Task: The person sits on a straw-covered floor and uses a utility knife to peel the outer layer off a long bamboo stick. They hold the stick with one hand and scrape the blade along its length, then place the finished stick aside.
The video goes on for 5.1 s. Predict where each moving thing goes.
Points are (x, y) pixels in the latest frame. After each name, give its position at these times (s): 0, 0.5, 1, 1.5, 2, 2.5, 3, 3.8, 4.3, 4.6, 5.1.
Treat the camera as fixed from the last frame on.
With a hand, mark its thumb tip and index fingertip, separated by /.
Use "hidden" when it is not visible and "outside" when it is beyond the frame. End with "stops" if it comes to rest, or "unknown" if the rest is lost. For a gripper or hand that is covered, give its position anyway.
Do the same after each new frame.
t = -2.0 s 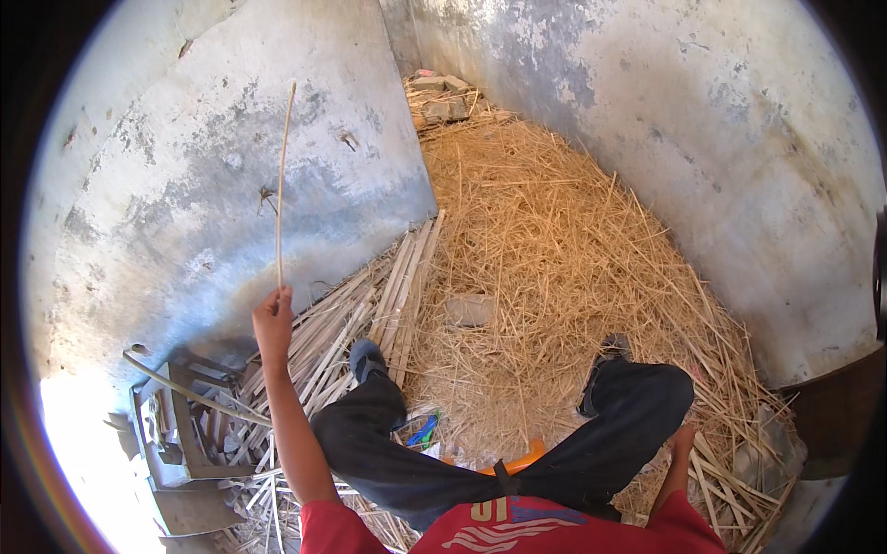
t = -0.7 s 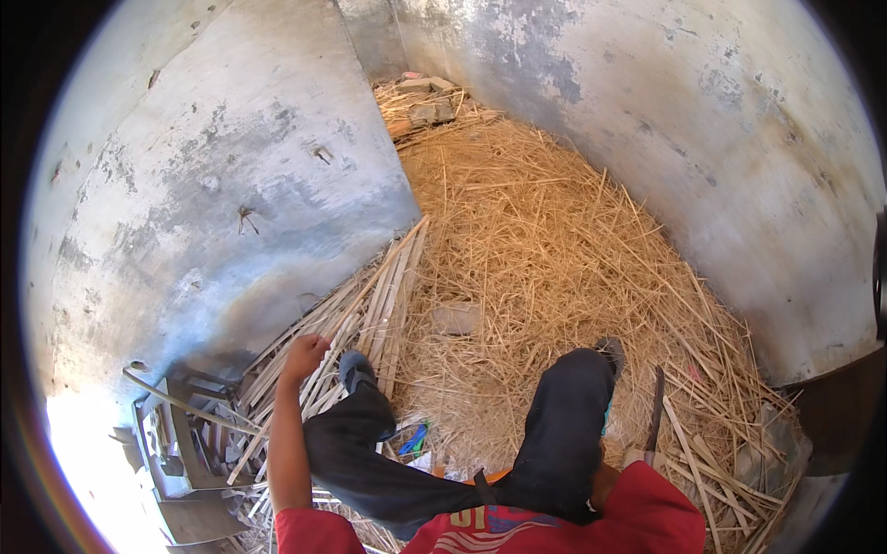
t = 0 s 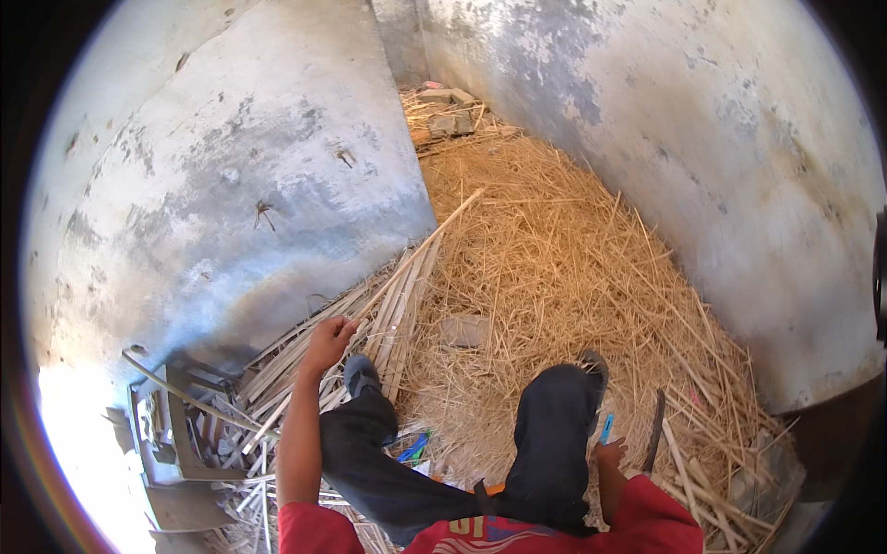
long thin bamboo stick: (353, 321) (359, 322) (341, 326) (345, 310) (345, 312) (341, 311) (357, 310) (449, 334) (458, 334) (460, 342) (466, 348)
blue utility knife: (607, 431) hidden hidden hidden hidden hidden (717, 356) (531, 290) (518, 301) (514, 330) (499, 335)
left hand: (356, 323)/(350, 335) (360, 323)/(353, 332) (342, 326)/(335, 338) (345, 313)/(341, 326) (346, 316)/(341, 330) (343, 317)/(337, 325) (359, 317)/(350, 322) (458, 342)/(465, 338) (459, 348)/(470, 343) (459, 359)/(468, 348) (466, 366)/(477, 353)
right hand: (599, 443)/(617, 444) (598, 440)/(606, 438) (600, 439)/(606, 439) (597, 437)/(601, 439) (596, 437)/(599, 439) (626, 452)/(622, 453) (714, 355)/(708, 360) (529, 294)/(540, 310) (513, 306)/(517, 306) (499, 336)/(521, 338) (477, 346)/(518, 340)

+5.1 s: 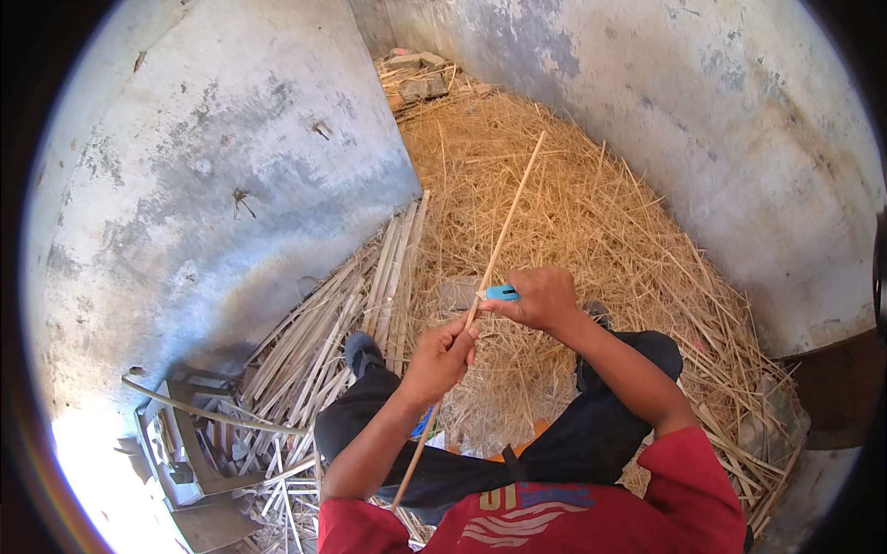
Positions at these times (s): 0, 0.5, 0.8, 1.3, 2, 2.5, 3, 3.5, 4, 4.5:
long thin bamboo stick: (473, 312) (476, 330) (472, 343) (508, 405) (513, 409) (518, 399) (483, 364) (496, 363) (501, 369) (519, 394)
blue utility knife: (506, 294) (514, 282) (512, 284) (561, 235) (605, 218) (587, 240) (519, 332) (518, 336) (530, 319) (567, 249)
left hand: (476, 330)/(484, 315) (477, 352)/(484, 334) (475, 366)/(476, 342) (496, 463)/(495, 438) (497, 480)/(501, 456) (503, 450)/(515, 438) (480, 384)/(494, 372) (500, 393)/(507, 373) (506, 411)/(505, 381) (511, 452)/(511, 425)
right hand: (484, 308)/(524, 296) (492, 292)/(527, 287) (490, 300)/(523, 290) (557, 229)/(574, 246) (597, 210)/(594, 230) (559, 232)/(566, 243) (500, 348)/(529, 332) (501, 354)/(537, 330) (507, 345)/(544, 320) (546, 262)/(581, 263)

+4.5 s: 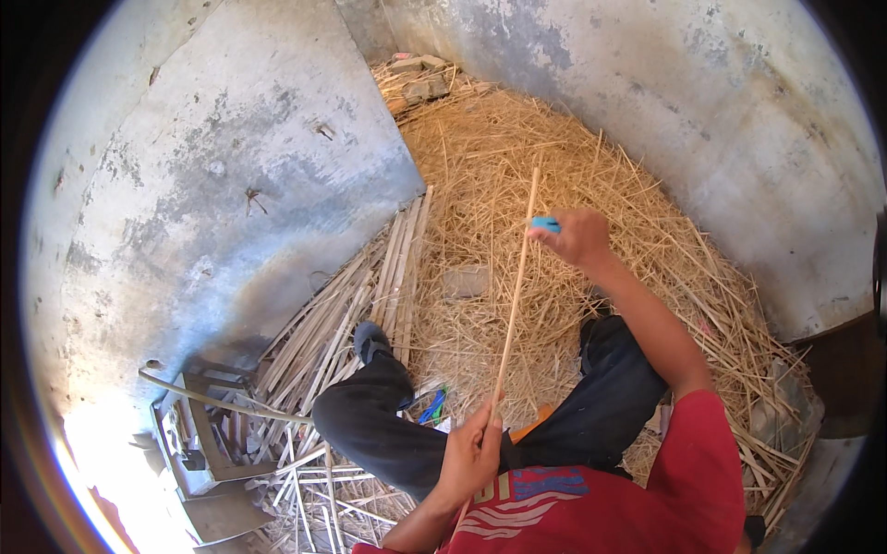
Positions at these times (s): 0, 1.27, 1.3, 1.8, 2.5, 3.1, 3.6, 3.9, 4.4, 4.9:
long thin bamboo stick: (504, 363) (478, 330) (479, 330) (489, 342) (504, 373) (482, 338) (479, 335) (483, 342) (513, 358) (455, 366)
blue utility knife: (549, 224) (505, 303) (510, 287) (518, 278) (611, 175) (507, 312) (499, 326) (510, 284) (554, 207) (553, 238)
left hand: (497, 420)/(498, 394) (483, 366)/(490, 355) (484, 368)/(490, 357) (489, 380)/(498, 368) (491, 439)/(502, 433) (475, 365)/(490, 367) (473, 369)/(489, 375) (477, 383)/(494, 386) (497, 426)/(511, 431) (455, 414)/(467, 416)
right hand: (528, 237)/(566, 238) (488, 320)/(528, 294) (491, 309)/(530, 287) (495, 303)/(532, 281) (599, 167)/(618, 202) (486, 340)/(523, 311) (482, 339)/(523, 311) (487, 313)/(529, 292) (536, 221)/(566, 219) (532, 246)/(542, 238)

